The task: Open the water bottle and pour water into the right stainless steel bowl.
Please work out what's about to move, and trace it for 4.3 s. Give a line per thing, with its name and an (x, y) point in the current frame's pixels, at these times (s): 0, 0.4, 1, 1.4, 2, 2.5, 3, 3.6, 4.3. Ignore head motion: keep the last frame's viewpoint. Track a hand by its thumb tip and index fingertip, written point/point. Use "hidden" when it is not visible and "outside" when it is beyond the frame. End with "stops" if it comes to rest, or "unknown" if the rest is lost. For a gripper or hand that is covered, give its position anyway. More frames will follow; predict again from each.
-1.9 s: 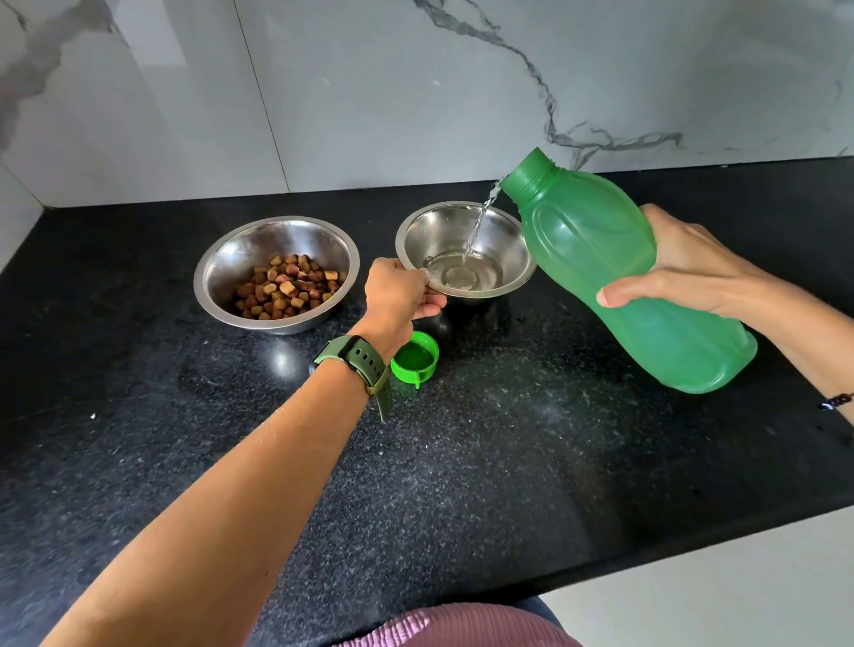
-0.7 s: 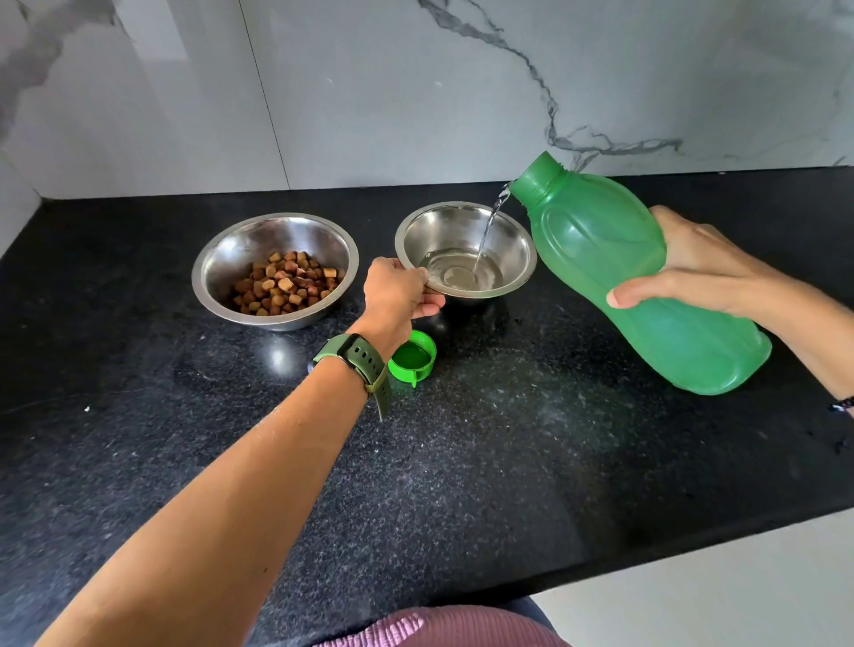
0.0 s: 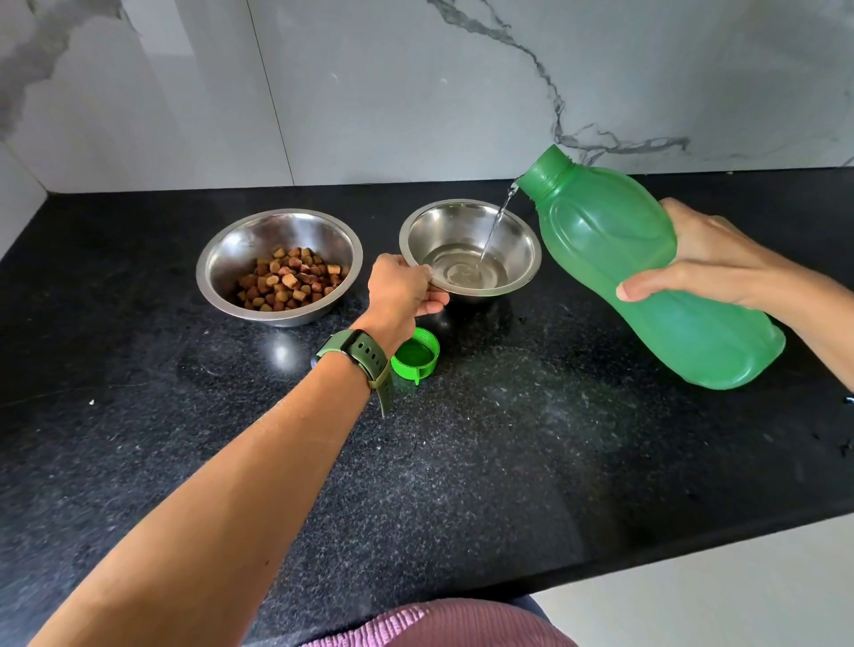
green plastic water bottle: (646, 269) (641, 270) (650, 261) (653, 256) (651, 253) (648, 253) (647, 257) (655, 241) (647, 230)
right hand: (614, 296)/(632, 240) (610, 296)/(626, 237) (618, 287)/(630, 230) (615, 285)/(631, 221) (616, 280)/(625, 216) (613, 282)/(624, 216) (617, 286)/(625, 226) (621, 276)/(628, 214) (623, 260)/(613, 199)

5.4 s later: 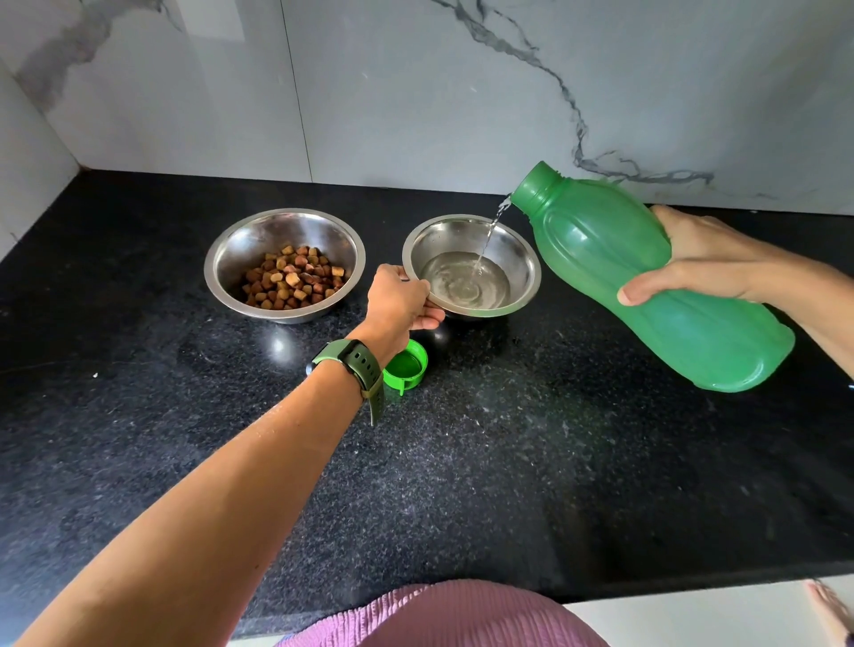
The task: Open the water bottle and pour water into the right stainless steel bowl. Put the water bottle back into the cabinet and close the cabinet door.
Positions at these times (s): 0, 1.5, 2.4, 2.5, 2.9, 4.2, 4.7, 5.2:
green plastic water bottle: (647, 277) (598, 286) (592, 299) (591, 302) (600, 305) (607, 321) stops
green bottle cap: (404, 365) (404, 365) (492, 309) (541, 233) (743, 142) (698, 214) stops
left hand: (421, 285)/(412, 275) (439, 308)/(407, 310) (542, 285)/(504, 290) (601, 197)/(556, 223) (798, 184)/(771, 97) (731, 211)/(702, 185) (636, 208)/(641, 170) (694, 232)/(657, 168)
right hand: (620, 306)/(614, 239) (570, 322)/(599, 250) (539, 340)/(609, 283) (546, 343)/(609, 287) (549, 353)/(615, 296) (554, 340)/(614, 290) (558, 340)/(619, 288) (531, 345)/(613, 291)

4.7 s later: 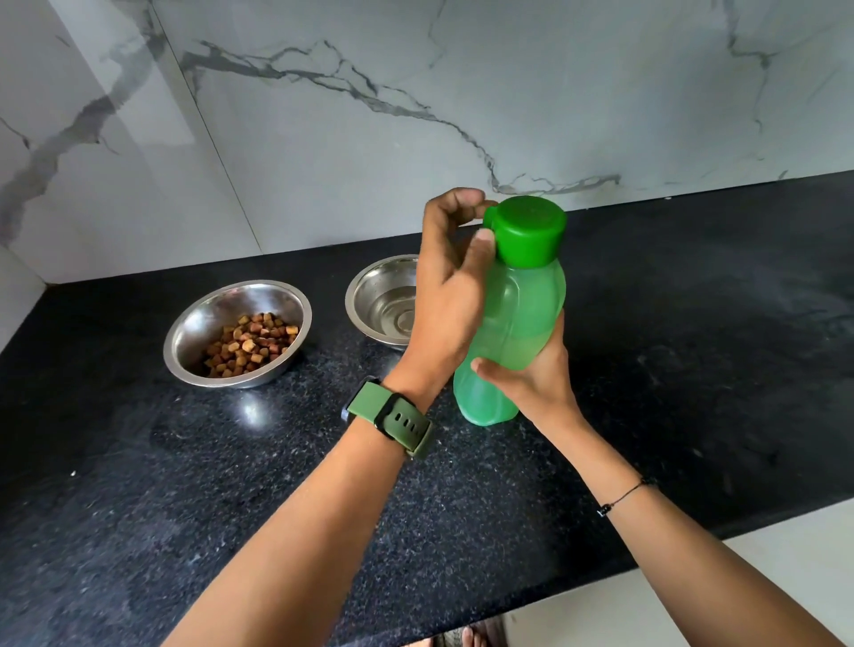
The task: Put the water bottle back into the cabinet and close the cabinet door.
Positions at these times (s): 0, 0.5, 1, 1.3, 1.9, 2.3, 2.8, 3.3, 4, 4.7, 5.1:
green plastic water bottle: (512, 320) (524, 321) (516, 327) (508, 321) (510, 331) (506, 327) (562, 54) hidden hidden hidden outside
green bottle cap: (528, 229) (529, 228) (531, 231) (527, 230) (532, 232) (528, 234) outside hidden hidden hidden hidden
left hand: (492, 229)/(485, 200) (537, 239)/(492, 197) (572, 252)/(538, 196) (546, 253)/(548, 206) (557, 267)/(543, 196) (514, 381)/(482, 306) (559, 108)/(528, 29) unknown
right hand: (471, 350)/(524, 293) (463, 359)/(520, 297) (469, 357)/(521, 298) (473, 362)/(519, 297) (472, 366)/(518, 301) (467, 387)/(509, 326) (506, 193)/(530, 106) unknown

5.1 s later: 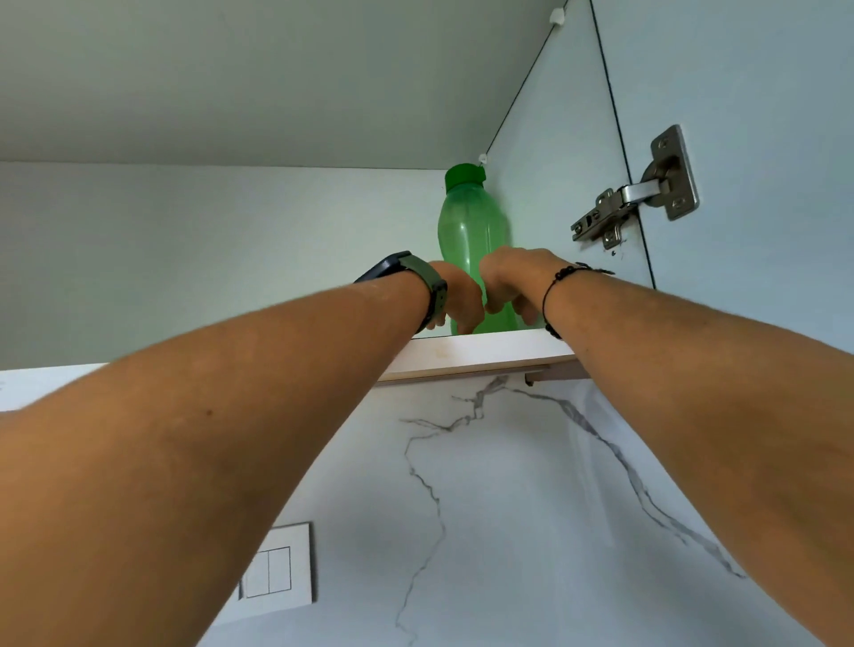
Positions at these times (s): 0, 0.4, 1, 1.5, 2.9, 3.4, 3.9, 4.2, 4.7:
green plastic water bottle: (476, 256) (473, 258) (462, 243) stops
left hand: (456, 322)/(452, 310) (437, 322)/(448, 312) (260, 247)/(301, 234) unknown
right hand: (493, 308)/(503, 291) (507, 315)/(516, 323) (353, 282)/(330, 289) unknown

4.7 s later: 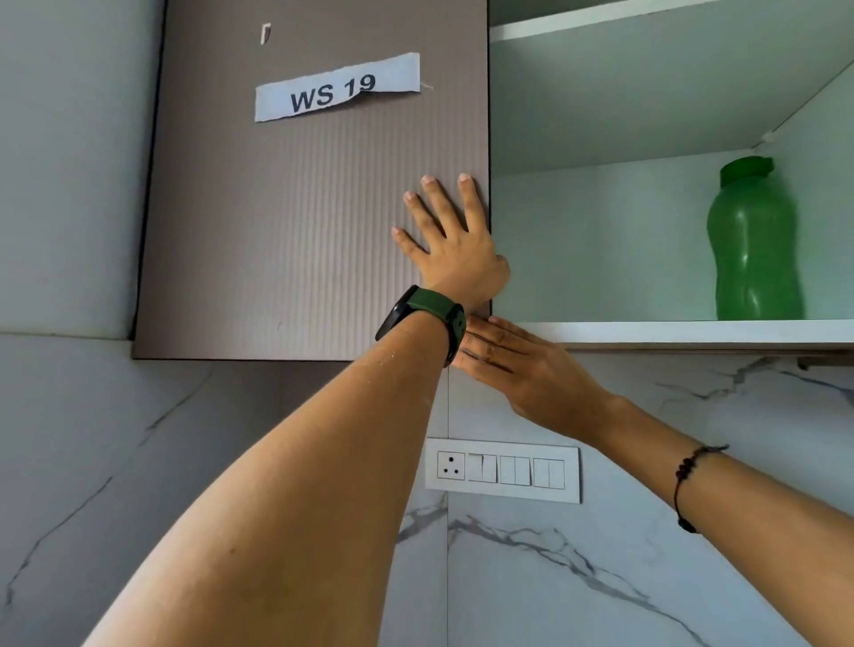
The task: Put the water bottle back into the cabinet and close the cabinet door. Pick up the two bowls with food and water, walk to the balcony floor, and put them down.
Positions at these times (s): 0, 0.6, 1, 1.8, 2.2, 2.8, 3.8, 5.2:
cabinet door labeled WS 19: (318, 173) (333, 186) (333, 186) (333, 186) (333, 186) (333, 186) (333, 186) hidden
cabinet door with instruction sheet: outside outside outside outside hidden outside (738, 148) hidden
left hand: (485, 258)/(458, 175) (546, 248)/(531, 168) outside unknown
right hand: (501, 351)/(454, 339) (638, 382)/(593, 351) unknown

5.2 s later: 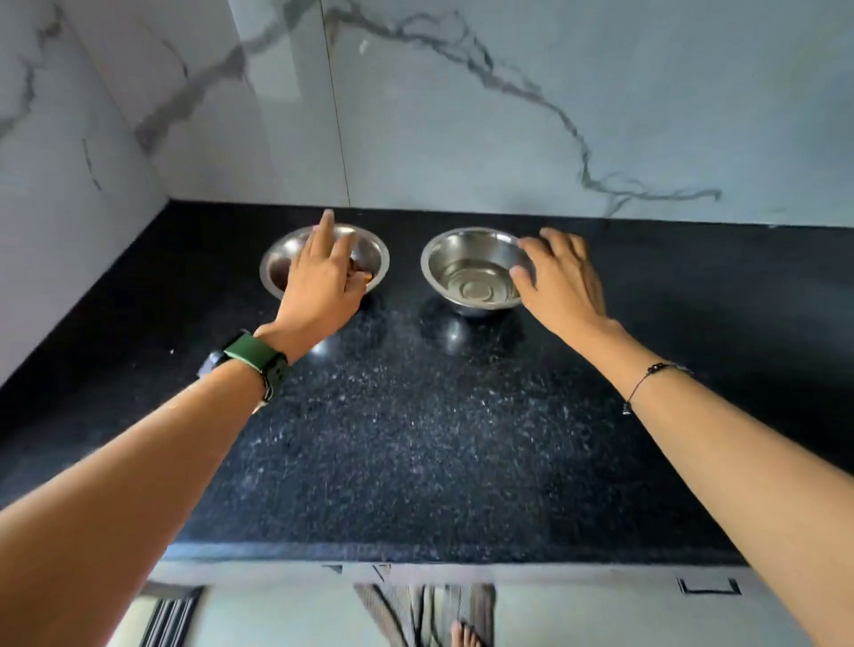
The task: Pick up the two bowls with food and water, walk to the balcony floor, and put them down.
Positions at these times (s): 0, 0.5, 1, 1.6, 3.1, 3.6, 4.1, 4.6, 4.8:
steel bowl of pet food: (324, 264) (324, 264) (326, 263) (245, 316) hidden hidden hidden hidden outside
steel water bowl: (476, 269) (476, 269) (482, 266) (428, 285) outside outside outside outside outside
left hand: (356, 273)/(350, 233) (326, 289)/(321, 284) (313, 295)/(295, 295) (233, 369)/(205, 342) unknown
right hand: (520, 263)/(527, 234) (515, 280)/(527, 261) (506, 296)/(514, 281) (463, 311)/(459, 283) outside outside outside outside outside

